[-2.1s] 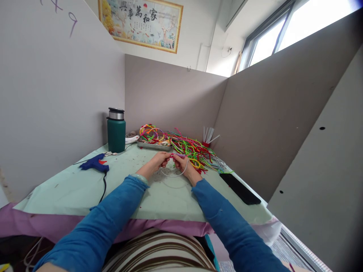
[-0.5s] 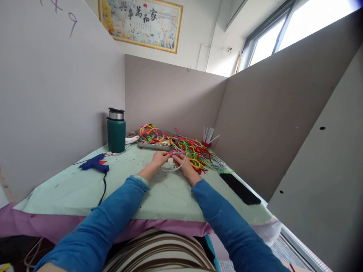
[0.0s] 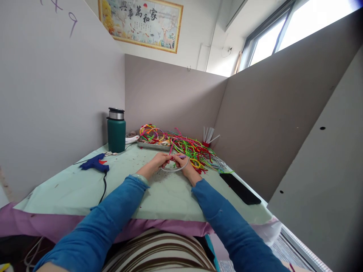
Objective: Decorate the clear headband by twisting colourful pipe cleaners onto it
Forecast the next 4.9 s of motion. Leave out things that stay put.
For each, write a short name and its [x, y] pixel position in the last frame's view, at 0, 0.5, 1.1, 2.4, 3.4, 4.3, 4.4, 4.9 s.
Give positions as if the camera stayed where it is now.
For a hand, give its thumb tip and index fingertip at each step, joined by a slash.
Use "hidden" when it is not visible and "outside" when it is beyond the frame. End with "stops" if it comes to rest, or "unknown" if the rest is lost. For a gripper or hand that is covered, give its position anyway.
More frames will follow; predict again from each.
clear headband: [174, 163] [174, 164] [172, 169] [177, 165] [174, 160] [175, 156] [174, 156] [173, 162]

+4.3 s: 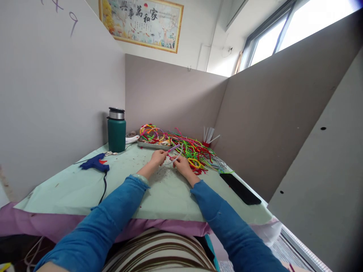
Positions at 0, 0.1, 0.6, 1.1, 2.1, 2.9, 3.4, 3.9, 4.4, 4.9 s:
clear headband: [175, 156] [174, 156] [173, 162] [174, 164] [173, 165] [174, 169] [176, 166] stops
right hand: [172, 159]/[171, 164] [172, 159]/[171, 163] [171, 157]/[173, 164] [174, 154]/[172, 161] [175, 153]/[176, 160] [175, 155]/[174, 157] stops

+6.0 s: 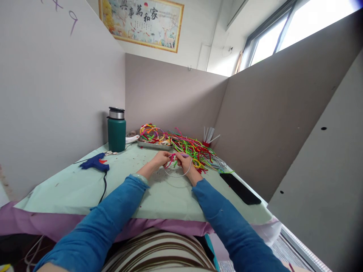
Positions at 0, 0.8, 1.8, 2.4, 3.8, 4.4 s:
clear headband: [178, 166] [176, 165] [172, 168] [169, 167] stops
left hand: [172, 160]/[174, 159] [175, 153]/[172, 159] [175, 155]/[169, 159] [171, 157]/[169, 162] stops

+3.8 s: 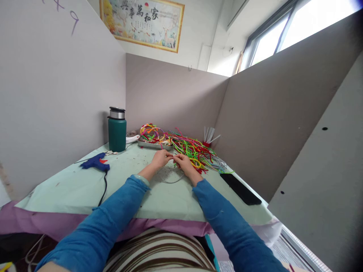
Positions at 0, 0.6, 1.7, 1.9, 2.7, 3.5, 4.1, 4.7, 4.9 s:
left hand: [172, 157]/[173, 156] [172, 156]/[172, 157] [173, 157]/[170, 161] [173, 156]/[169, 163] [173, 159]/[171, 161] [173, 157]/[172, 157] [174, 157]/[169, 161] [172, 157]/[169, 159] [170, 157]/[170, 158]

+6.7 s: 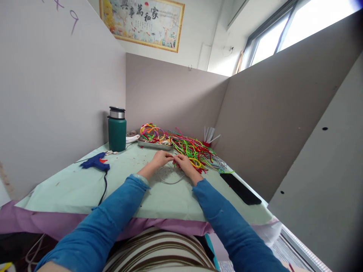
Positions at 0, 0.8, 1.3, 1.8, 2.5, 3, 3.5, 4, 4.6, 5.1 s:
left hand: [173, 158]/[173, 160] [173, 157]/[172, 160] [174, 156]/[171, 160] [173, 157]/[173, 158] [173, 157]/[173, 155] [173, 157]/[174, 154] [174, 151]/[173, 155] [171, 156]/[173, 151] [171, 156]/[173, 155] [172, 156]/[171, 159]

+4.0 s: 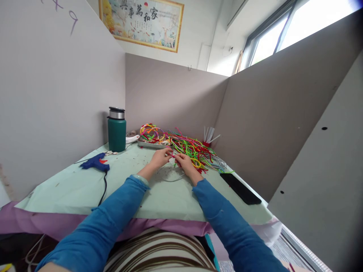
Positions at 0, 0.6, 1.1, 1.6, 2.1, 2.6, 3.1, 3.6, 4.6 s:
left hand: [171, 156]/[173, 151] [171, 156]/[173, 155] [172, 156]/[171, 159] [169, 160]/[171, 160] [171, 160]/[170, 159] [173, 158]/[169, 163] [172, 157]/[169, 162] [169, 154]/[170, 155] [170, 157]/[170, 162]

